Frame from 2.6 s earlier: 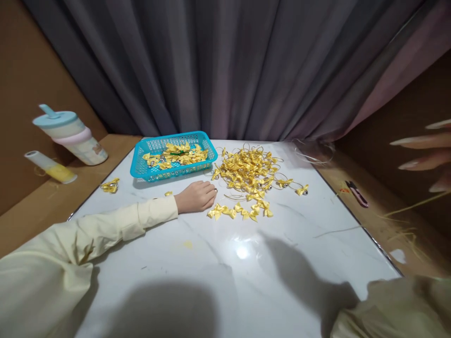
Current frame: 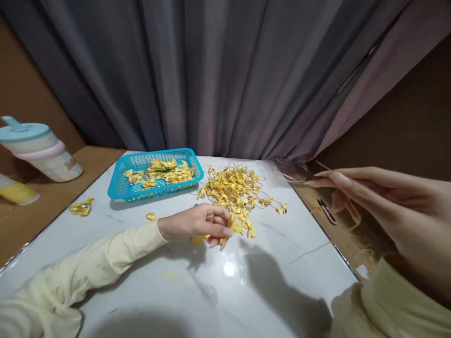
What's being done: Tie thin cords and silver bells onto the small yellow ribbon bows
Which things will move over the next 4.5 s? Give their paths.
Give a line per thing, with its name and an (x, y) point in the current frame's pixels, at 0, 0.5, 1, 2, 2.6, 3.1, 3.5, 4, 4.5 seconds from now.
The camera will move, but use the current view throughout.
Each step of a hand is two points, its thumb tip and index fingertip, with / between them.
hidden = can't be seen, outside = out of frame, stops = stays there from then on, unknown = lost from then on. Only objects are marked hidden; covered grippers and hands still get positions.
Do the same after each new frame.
small yellow ribbon bow: (233, 226) (222, 216) (218, 212) (219, 204) stops
thin gold cord: (338, 184) (247, 217) (223, 207) (228, 207) (227, 209) stops
left hand: (236, 236)/(228, 233) (221, 222)/(223, 221) (220, 213)/(222, 216) (218, 204)/(215, 220) (219, 204)/(216, 218) (219, 204)/(214, 219) (219, 205)/(213, 219) (216, 203)/(209, 214) (218, 202)/(207, 216)
right hand: (331, 179)/(321, 179) (257, 217)/(248, 230) (224, 209)/(221, 221) (237, 210)/(235, 226) (235, 213)/(234, 230) stops

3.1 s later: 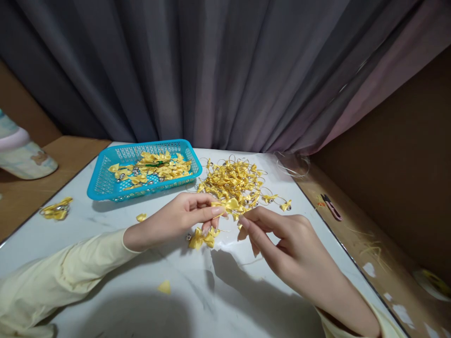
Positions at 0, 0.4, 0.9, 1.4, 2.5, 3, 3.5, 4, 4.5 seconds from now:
left hand: (225, 209)/(219, 226) (226, 209)/(219, 227) (222, 207)/(213, 221) (225, 207)/(212, 224) (223, 208)/(212, 224) (223, 208)/(211, 224) (220, 209)/(220, 217) (223, 208)/(215, 218) (223, 209)/(212, 222)

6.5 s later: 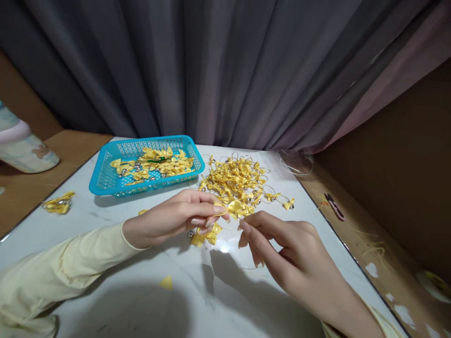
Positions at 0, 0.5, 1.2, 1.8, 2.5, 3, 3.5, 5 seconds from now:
small yellow ribbon bow: (230, 207) (230, 210) (228, 206) (228, 207) (228, 207) (227, 205) (227, 205) (227, 195)
thin gold cord: (237, 219) (236, 220) (235, 219) (235, 219) (236, 219) (235, 218) (235, 218) (232, 210)
left hand: (228, 208)/(227, 222) (227, 210)/(230, 222) (227, 208)/(208, 216) (228, 208)/(208, 217) (228, 209)/(212, 218) (225, 210)/(215, 217) (227, 209)/(206, 214) (226, 199)/(220, 213)
right hand: (247, 227)/(247, 249) (247, 228)/(246, 250) (247, 230)/(245, 251) (247, 230)/(245, 251) (247, 231)/(245, 251) (247, 231)/(244, 249) (246, 230)/(244, 250) (242, 223)/(236, 234)

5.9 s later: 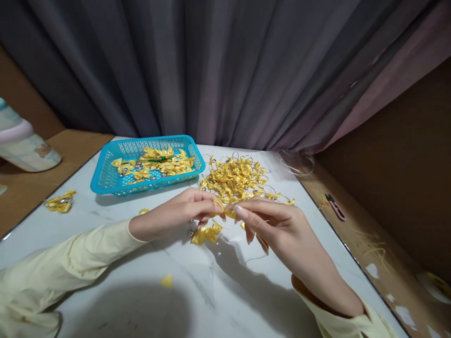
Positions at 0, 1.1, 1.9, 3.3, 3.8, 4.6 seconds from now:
thin gold cord: (228, 209) (238, 206) (236, 213) (227, 214) (227, 213) (225, 211)
left hand: (225, 207)/(219, 221) (229, 210)/(226, 227) (225, 203)/(227, 219) (223, 204)/(215, 214) (225, 202)/(218, 218) (212, 221)/(228, 226)
right hand: (236, 209)/(229, 221) (242, 201)/(239, 216) (246, 221)/(244, 245) (227, 234)/(225, 219) (225, 229)/(224, 216) (231, 222)/(220, 223)

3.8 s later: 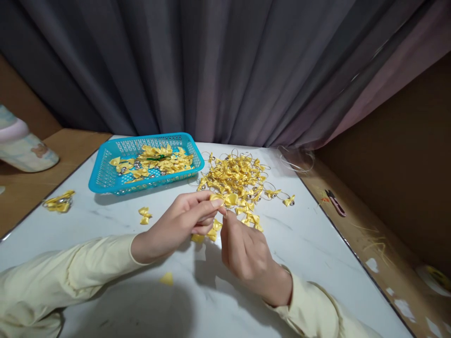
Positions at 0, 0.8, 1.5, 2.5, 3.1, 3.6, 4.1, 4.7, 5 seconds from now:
small yellow ribbon bow: (225, 200) (225, 209) (218, 194) (220, 193) (219, 194) (220, 199) (227, 207) (228, 198) (231, 191)
left hand: (223, 200)/(216, 216) (211, 219)/(227, 224) (212, 199)/(215, 207) (220, 194)/(209, 211) (220, 193)/(212, 211) (220, 197)/(219, 216) (219, 211)/(220, 225) (219, 206)/(221, 219) (221, 186)/(221, 192)
right hand: (224, 227)/(223, 214) (230, 220)/(219, 221) (227, 224)/(220, 230) (234, 213)/(228, 226) (231, 217)/(225, 225) (229, 222)/(220, 212) (230, 215)/(232, 233) (228, 208)/(225, 222) (236, 206)/(233, 216)

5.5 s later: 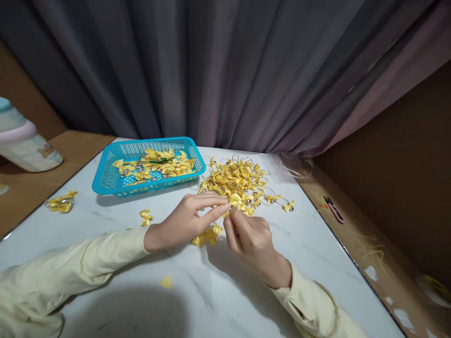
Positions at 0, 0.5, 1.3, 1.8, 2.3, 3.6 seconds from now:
small yellow ribbon bow: (233, 203) (230, 200) (230, 225) (235, 236) (233, 235) (227, 238)
thin gold cord: hidden hidden (232, 213) hidden hidden (249, 210)
left hand: (228, 208)/(234, 208) (228, 203)/(234, 206) (230, 222)/(229, 233) (237, 235)/(234, 251) (235, 231)/(235, 243) (232, 233)/(226, 247)
right hand: (230, 216)/(231, 236) (226, 217)/(222, 224) (236, 209)/(238, 196) (230, 215)/(234, 201) (227, 214)/(233, 234) (293, 171)/(287, 177)

